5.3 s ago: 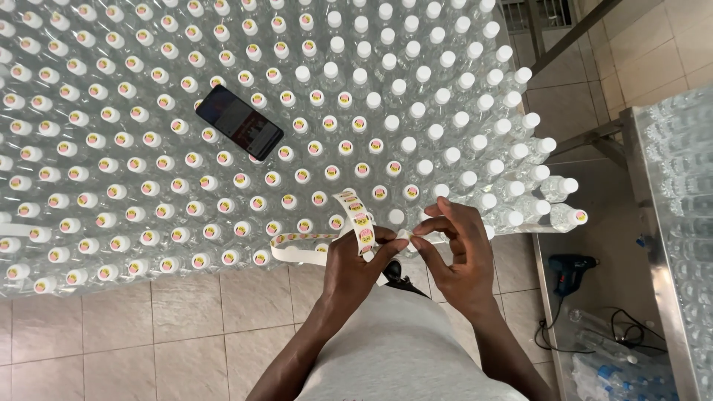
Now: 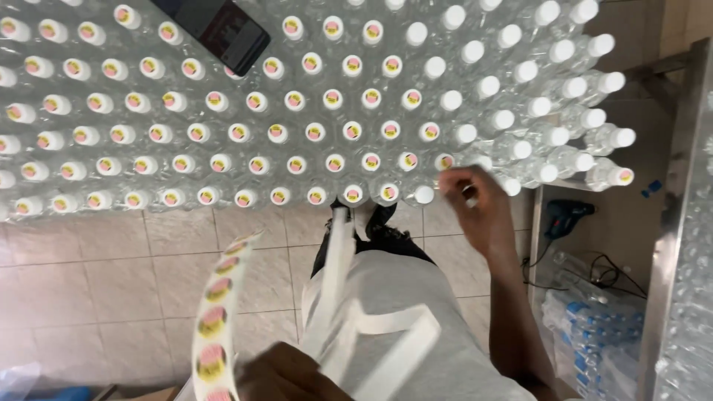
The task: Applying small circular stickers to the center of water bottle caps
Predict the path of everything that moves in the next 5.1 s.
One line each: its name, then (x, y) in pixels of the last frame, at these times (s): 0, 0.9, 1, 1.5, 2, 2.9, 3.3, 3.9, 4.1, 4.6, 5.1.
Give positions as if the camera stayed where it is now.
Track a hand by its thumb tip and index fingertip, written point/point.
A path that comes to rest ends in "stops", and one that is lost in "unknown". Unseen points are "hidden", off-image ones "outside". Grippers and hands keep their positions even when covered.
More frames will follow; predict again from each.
bunch of sticker strips: (215, 329) (306, 237) (316, 233) (358, 213) (364, 210) (420, 214) (419, 215) (451, 227) (450, 233) (447, 231) (441, 233)
white sticker backing strip: (373, 323) (371, 272) (371, 266) (414, 254) (410, 239) (462, 235) (466, 255) (489, 252) (489, 255) (489, 267) (485, 267)
round pink and yellow sticker: (443, 185) (426, 198) (428, 198) hidden hidden hidden hidden hidden hidden hidden hidden
left hand: outside (362, 252)/(372, 245) (374, 246)/(366, 244) (420, 249)/(406, 231) (410, 223)/(417, 211) (461, 236)/(461, 216) (475, 242)/(459, 234) (490, 251)/(491, 233) (490, 249)/(490, 235) (498, 259)/(478, 249) (484, 257)/(478, 244)
right hand: (439, 183)/(442, 173) (426, 196)/(425, 193) (436, 190)/(429, 185) (415, 244)/(415, 230) (429, 233)/(428, 218) (474, 236)/(489, 208) (494, 249)/(517, 228) (503, 250)/(530, 214) (505, 250)/(527, 220) (511, 258)/(550, 224) (496, 258)/(529, 222)

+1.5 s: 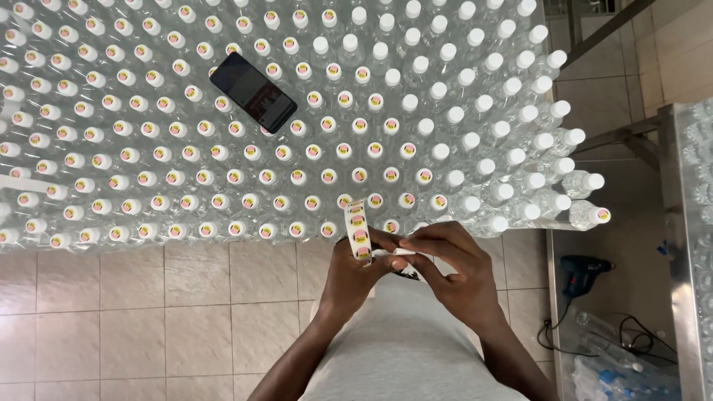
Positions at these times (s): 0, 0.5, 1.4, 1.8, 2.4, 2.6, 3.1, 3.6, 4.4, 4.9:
bunch of sticker strips: (359, 232) (364, 228) (411, 233) (412, 237) (439, 247) (439, 253) (437, 252) (433, 255) (378, 259) (362, 247)
white sticker backing strip: (405, 265) (402, 251) (447, 250) (453, 270) (473, 268) (473, 271) (475, 282) (472, 284) (408, 292) (390, 281)
left hand: (411, 261)/(400, 249) (402, 239)/(408, 229) (447, 252)/(447, 235) (460, 260)/(448, 255) (475, 268)/(475, 253) (475, 267)/(474, 255) (483, 276)/(466, 269) (472, 277)/(466, 266) (413, 283)/(408, 289) (395, 272)/(388, 281)
right hand: (405, 255)/(404, 241) (417, 245)/(414, 231) (457, 251)/(466, 225) (475, 263)/(491, 242) (486, 267)/(503, 232) (488, 267)/(501, 237) (493, 273)/(519, 238) (482, 276)/(503, 239) (472, 201)/(491, 175) (472, 196)/(480, 172)

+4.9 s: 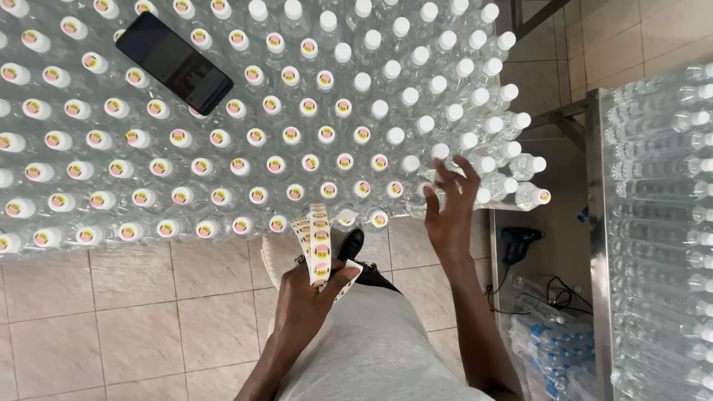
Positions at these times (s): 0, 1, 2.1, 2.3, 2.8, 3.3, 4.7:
bunch of sticker strips: (317, 245) (261, 230) (17, 53) outside outside (88, 186) (153, 176)
white sticker backing strip: (349, 278) (296, 253) (136, 202) (102, 208) (65, 242) (168, 215) (209, 206)
left hand: (354, 269)/(346, 278) (294, 242)/(296, 248) (65, 47)/(73, 52) (3, 96)/(35, 99) outside (163, 226)/(206, 194) (190, 193)/(211, 215)
right hand: (429, 186)/(436, 162) (411, 159)/(415, 139) (407, 163)/(432, 133) (417, 160)/(436, 136) (417, 148)/(430, 123) (429, 141)/(447, 118) (384, 107)/(384, 111)

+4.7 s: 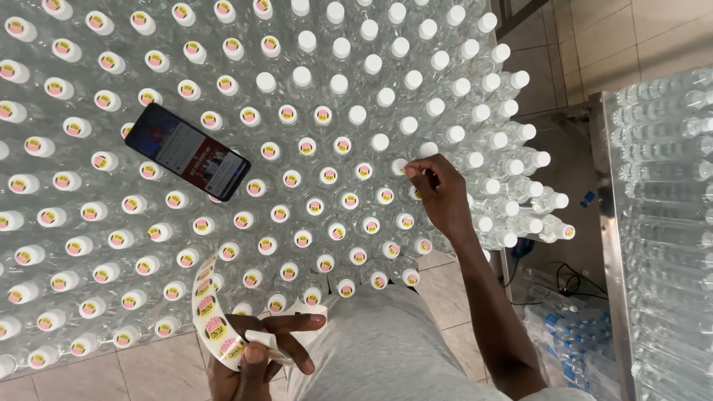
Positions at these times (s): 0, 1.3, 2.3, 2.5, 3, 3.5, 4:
bunch of sticker strips: (212, 321) (275, 253) (253, 268) (264, 271) (282, 252) (293, 260) (293, 247)
white sticker backing strip: (271, 340) (314, 285) (293, 299) (298, 298) (323, 276) (322, 285) (337, 270)
left hand: (254, 338)/(270, 342) (321, 273)/(318, 276) (298, 304)/(293, 285) (301, 301)/(308, 269) (324, 283)/(318, 281) (333, 292)/(326, 243) (340, 277)/(329, 273)
right hand: (410, 170)/(408, 171) (327, 273)/(319, 257) (307, 309)/(315, 290) (317, 301)/(327, 270) (343, 289)/(351, 263) (352, 280)/(382, 232) (357, 297)/(387, 261)

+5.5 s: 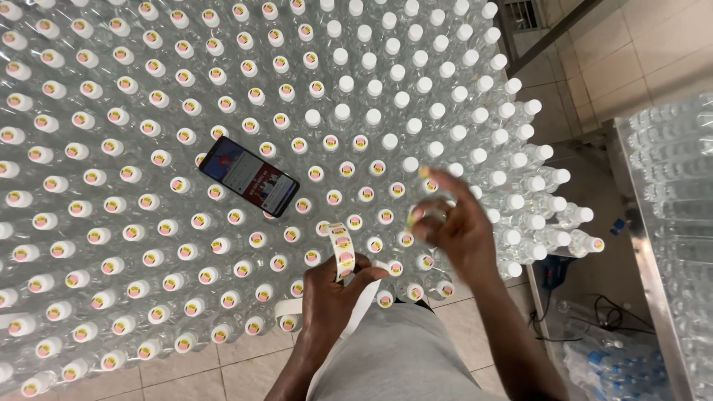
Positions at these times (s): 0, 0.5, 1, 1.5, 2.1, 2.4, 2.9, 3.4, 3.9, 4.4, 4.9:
bunch of sticker strips: (343, 250) (309, 257) (299, 252) (287, 259) (281, 262) (283, 263) (277, 266) (278, 266) (268, 273) (266, 269) (180, 305)
white sticker backing strip: (362, 303) (347, 298) (343, 298) (336, 306) (331, 311) (332, 311) (330, 313) (327, 313) (322, 315) (327, 300) (271, 297)
round pink and yellow sticker: (413, 219) (412, 153) (408, 162) (406, 164) (406, 164) (406, 164) (406, 164) (406, 164) hidden hidden hidden
round pink and yellow sticker: hidden hidden hidden hidden hidden hidden hidden (365, 93) (340, 109) stops
left hand: (385, 269)/(370, 271) (346, 277)/(341, 272) (339, 273)/(332, 271) (329, 279)/(320, 278) (324, 280)/(316, 280) (326, 279)/(315, 280) (321, 280)/(311, 283) (322, 280)/(312, 282) (317, 285)/(307, 291) (299, 275)/(301, 266) (234, 301)/(232, 292)
right hand: (417, 223)/(431, 174) (412, 159)/(422, 124) (404, 158)/(411, 126) (396, 136)/(401, 109) (385, 133)/(385, 107) (386, 118)/(392, 90) (373, 109)/(376, 83) (365, 97)/(361, 94) (339, 103)/(342, 111) (341, 102)/(334, 103) (301, 317)/(300, 322)

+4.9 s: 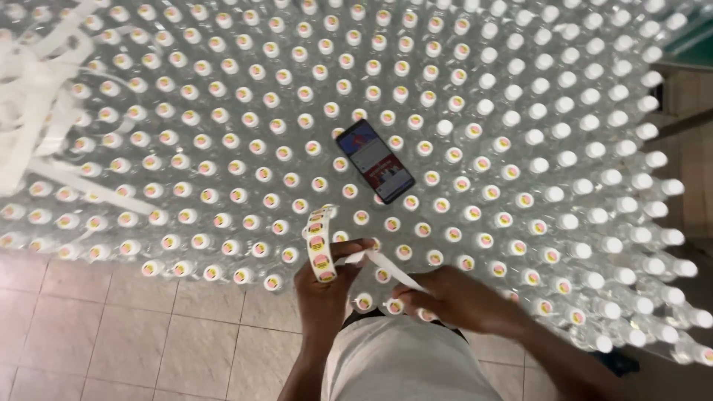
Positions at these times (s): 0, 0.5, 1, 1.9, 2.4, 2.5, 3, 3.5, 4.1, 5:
bunch of sticker strips: (320, 243) outside (194, 387) (128, 367) (255, 336) (262, 349) (277, 332) (367, 399) outside outside
white sticker backing strip: (388, 267) (287, 178) hidden hidden hidden hidden hidden hidden hidden hidden
single sticker strip: hidden hidden hidden (149, 329) (289, 317) (308, 314) (335, 372) outside outside outside
left hand: (362, 257)/(365, 248) outside outside/(245, 378) outside (258, 395)/(314, 382) (268, 386)/(321, 377) (289, 362)/(326, 362) outside outside outside
right hand: (404, 295)/(395, 301) (190, 130)/(203, 159) (46, 157)/(38, 148) outside (268, 314)/(268, 279) (289, 313)/(294, 313) outside outside outside outside

